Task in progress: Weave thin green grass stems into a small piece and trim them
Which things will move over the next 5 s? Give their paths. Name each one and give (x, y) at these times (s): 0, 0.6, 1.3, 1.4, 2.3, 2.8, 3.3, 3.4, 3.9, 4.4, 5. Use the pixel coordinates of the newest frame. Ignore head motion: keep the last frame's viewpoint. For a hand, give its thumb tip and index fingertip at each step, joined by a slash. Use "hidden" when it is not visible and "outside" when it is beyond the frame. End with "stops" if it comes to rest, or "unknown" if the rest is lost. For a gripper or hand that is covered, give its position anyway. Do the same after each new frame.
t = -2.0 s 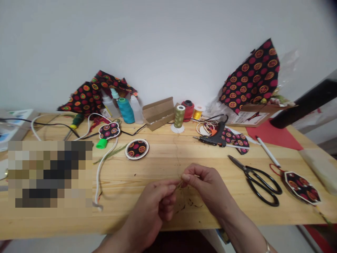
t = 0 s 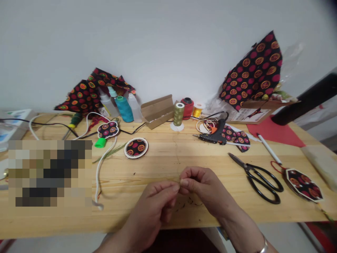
left hand: (179, 185)/(185, 197) (181, 186)/(187, 191) (181, 186)/(185, 199) (181, 186)/(186, 199) (183, 188)/(191, 193) (183, 184)/(190, 188) (182, 185)/(190, 189) (182, 185)/(190, 187) (181, 184)/(189, 185) (177, 182)/(182, 192) (181, 188)/(187, 199)
right hand: (179, 182)/(182, 186) (179, 180)/(182, 186) (184, 185)/(185, 192) (186, 184)/(187, 192) (191, 182)/(188, 191) (190, 182)/(186, 187) (185, 187)/(185, 193) (186, 185)/(184, 192) (186, 181)/(184, 186) (183, 179)/(178, 176) (178, 184)/(181, 188)

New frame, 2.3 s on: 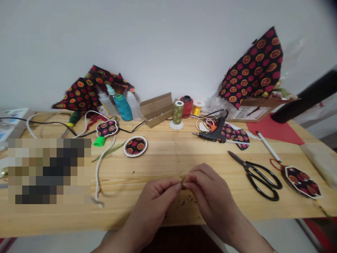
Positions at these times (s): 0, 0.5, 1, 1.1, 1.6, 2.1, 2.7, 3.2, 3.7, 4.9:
bunch of thin green stems: (182, 182) (181, 181) (180, 180) (180, 179) (179, 179) (179, 177) (177, 182) (183, 179) (183, 176) (170, 179)
left hand: (183, 186)/(190, 191) (182, 182)/(189, 186) (181, 183)/(189, 187) (181, 183)/(189, 185) (180, 182)/(189, 183) (176, 180)/(181, 190) (180, 186)/(186, 196) (179, 183)/(183, 194) (167, 173)/(169, 159) (167, 175)/(170, 176)
right hand: (190, 179)/(187, 189) (189, 180)/(185, 185) (185, 185)/(184, 191) (185, 183)/(184, 190) (185, 179)/(183, 184) (182, 177)/(177, 174) (177, 182)/(180, 186) (187, 168)/(190, 175) (198, 158)/(201, 166) (171, 178)/(158, 168)

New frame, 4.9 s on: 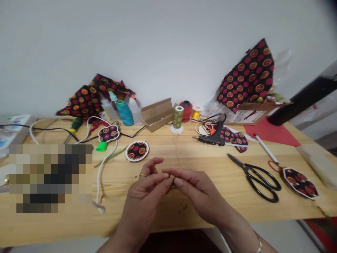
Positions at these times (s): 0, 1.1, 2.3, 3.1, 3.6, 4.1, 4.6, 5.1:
bunch of thin green stems: (173, 182) (167, 173) (177, 175) (179, 178) (181, 180) (181, 181) (176, 184) (169, 187)
left hand: (169, 178)/(173, 179) (154, 167)/(154, 164) (153, 175)/(155, 154) (178, 188)/(188, 171) (177, 186)/(185, 182) (178, 183)/(183, 179) (177, 181)/(179, 182) (173, 176)/(175, 178)
right hand: (174, 181)/(162, 172) (186, 173)/(184, 176) (188, 172)/(187, 179) (182, 180)/(178, 190) (187, 173)/(184, 180) (188, 171)/(186, 176) (215, 165)/(212, 164) (262, 182)/(258, 175)

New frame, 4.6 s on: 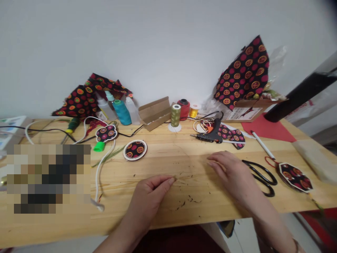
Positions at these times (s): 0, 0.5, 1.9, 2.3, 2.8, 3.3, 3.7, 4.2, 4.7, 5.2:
bunch of thin green stems: (174, 181) (167, 185) (167, 180) (168, 181) (167, 181) (166, 182) (167, 183) (164, 183) (164, 185) (163, 187)
black scissors: (253, 172) (249, 170) (195, 197) (195, 197) (195, 198) (195, 198) (196, 199) (216, 184) (235, 171) (234, 171)
left hand: (175, 179)/(177, 180) (171, 174)/(173, 176) (170, 175)/(174, 173) (171, 175)/(175, 173) (170, 175)/(174, 175) (169, 177)/(174, 177) (170, 177)/(173, 179) (165, 172)/(167, 174) stops
right hand: (212, 162)/(209, 161) (259, 178)/(255, 171) (187, 205)/(188, 207) (187, 205)/(189, 207) (187, 207)/(191, 209) (186, 207)/(197, 211) (189, 206)/(193, 211) (213, 188)/(219, 191) (236, 173)/(239, 171) (181, 189)/(180, 194)

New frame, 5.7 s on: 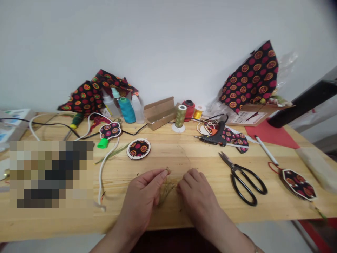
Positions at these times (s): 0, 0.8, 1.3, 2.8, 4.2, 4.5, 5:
bunch of thin green stems: (165, 186) (173, 179) (173, 179) (178, 185) (179, 185) (180, 182) (181, 183)
left hand: (168, 170)/(169, 173) (173, 172)/(173, 181) (173, 174)/(172, 185) (181, 183)/(184, 187) (169, 181)/(180, 185) (179, 182)/(183, 193) (181, 184)/(188, 187)
right hand: (181, 187)/(180, 192) (178, 175)/(178, 181) (175, 177)/(173, 182) (178, 185)/(176, 181) (182, 176)/(184, 186) (182, 176)/(183, 185) (181, 178)/(181, 185)

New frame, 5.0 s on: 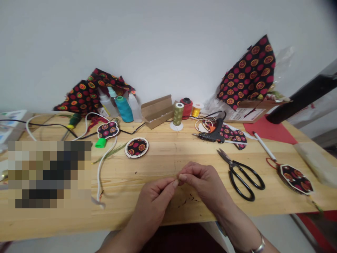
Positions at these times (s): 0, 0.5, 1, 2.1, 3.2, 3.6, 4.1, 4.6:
bunch of thin green stems: (179, 180) (179, 180) (178, 181) (176, 183) (179, 181) (182, 175) (181, 179) (178, 192)
left hand: (178, 182)/(185, 185) (179, 183)/(180, 199) (178, 180)/(176, 196) (176, 181)/(176, 197) (179, 182)/(182, 195) (172, 177)/(175, 165) (180, 184)/(189, 195) (177, 176)/(183, 180)
right hand: (178, 175)/(178, 182) (179, 177)/(182, 183) (180, 175)/(182, 181) (176, 183)/(173, 176) (181, 176)/(186, 182) (187, 167)/(191, 173) (190, 176)/(189, 185) (185, 203)/(183, 214)

